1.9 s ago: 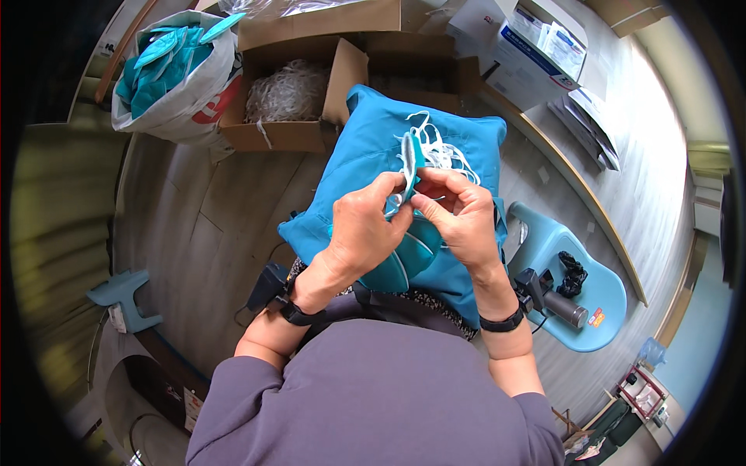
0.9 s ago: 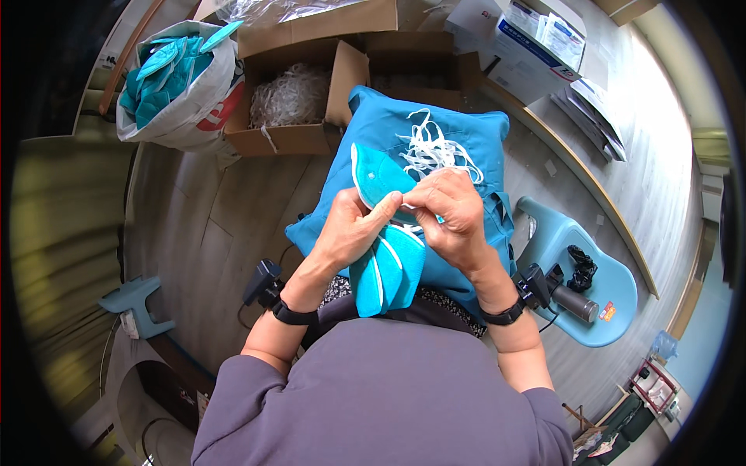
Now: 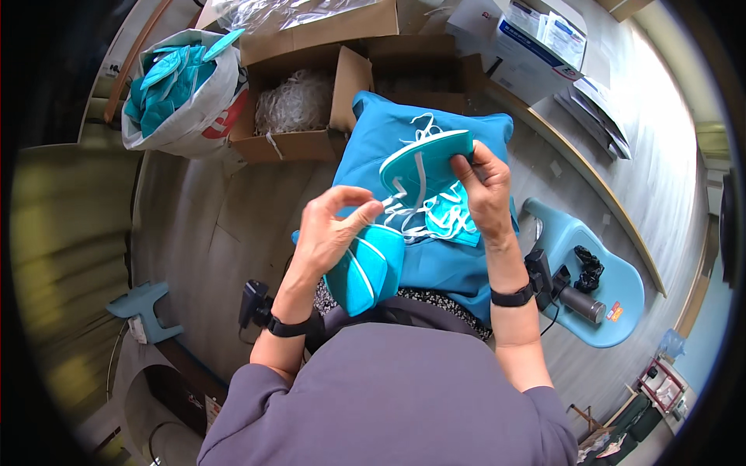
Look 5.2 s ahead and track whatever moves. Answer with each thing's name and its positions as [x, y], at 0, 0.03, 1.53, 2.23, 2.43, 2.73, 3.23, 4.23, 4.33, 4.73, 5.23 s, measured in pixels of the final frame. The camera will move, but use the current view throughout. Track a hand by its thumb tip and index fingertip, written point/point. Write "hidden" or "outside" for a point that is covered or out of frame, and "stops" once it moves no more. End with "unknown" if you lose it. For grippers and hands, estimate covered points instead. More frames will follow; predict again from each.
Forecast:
stack of teal face masks: [366, 268] [365, 265] [397, 246] [314, 247] [332, 252] [382, 277] [427, 275] [392, 276] [390, 269] [405, 268] [399, 265]
teal folded face mask: [424, 167] [425, 166] [392, 161] hidden hidden hidden hidden hidden hidden hidden hidden
teal folded face mask: [452, 218] [452, 218] [452, 218] [452, 218] [466, 214] [503, 221] [436, 181] [395, 194] [399, 179] [399, 161] [390, 160]
left hand: [383, 206]/[378, 195] [382, 205]/[375, 193] [375, 185]/[371, 182] [287, 177]/[317, 212] [325, 170]/[332, 224] [415, 238]/[406, 219] [436, 201]/[423, 223] [387, 206]/[380, 223] [381, 196]/[376, 212] [389, 199]/[391, 193] [376, 195]/[383, 186]
right hand: [450, 158]/[444, 156] [448, 159]/[443, 157] [384, 206]/[394, 200] [483, 204]/[490, 217] [492, 217]/[498, 226] [530, 211]/[535, 228] [463, 197]/[461, 188] [497, 161]/[499, 157] [471, 171]/[474, 160] [408, 215]/[421, 207] [421, 209]/[428, 204]

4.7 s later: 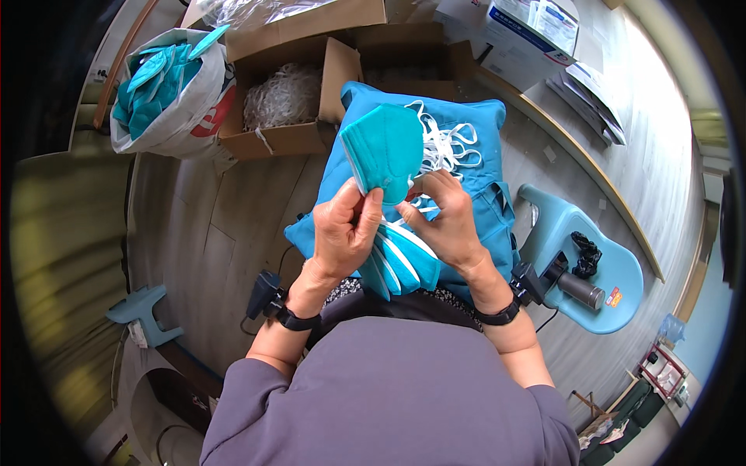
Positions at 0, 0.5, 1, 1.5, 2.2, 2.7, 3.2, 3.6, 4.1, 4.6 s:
stack of teal face masks: [399, 261] [393, 258] [380, 265] [403, 293] [356, 256] [384, 259] [364, 261] [374, 269] [367, 248] [364, 217]
teal folded face mask: [384, 151] [376, 149] [376, 158] [387, 197] [424, 155] [405, 175] [371, 175] [375, 185] [385, 166] [341, 153]
left hand: [379, 191]/[380, 185] [365, 188]/[373, 178] [392, 204]/[395, 203] [423, 232]/[427, 214] [377, 193]/[380, 184] [389, 188]/[371, 203] [350, 187]/[334, 212] [358, 197]/[343, 217] [334, 167]/[351, 173] [299, 145]/[346, 153]
right hand: [400, 207]/[412, 198] [412, 200]/[420, 194] [411, 209]/[414, 203] [430, 148]/[435, 156] [443, 149]/[441, 142] [412, 171]/[420, 158] [434, 161]/[435, 156] [416, 184]/[413, 179] [398, 184]/[396, 161] [375, 175]/[375, 151]

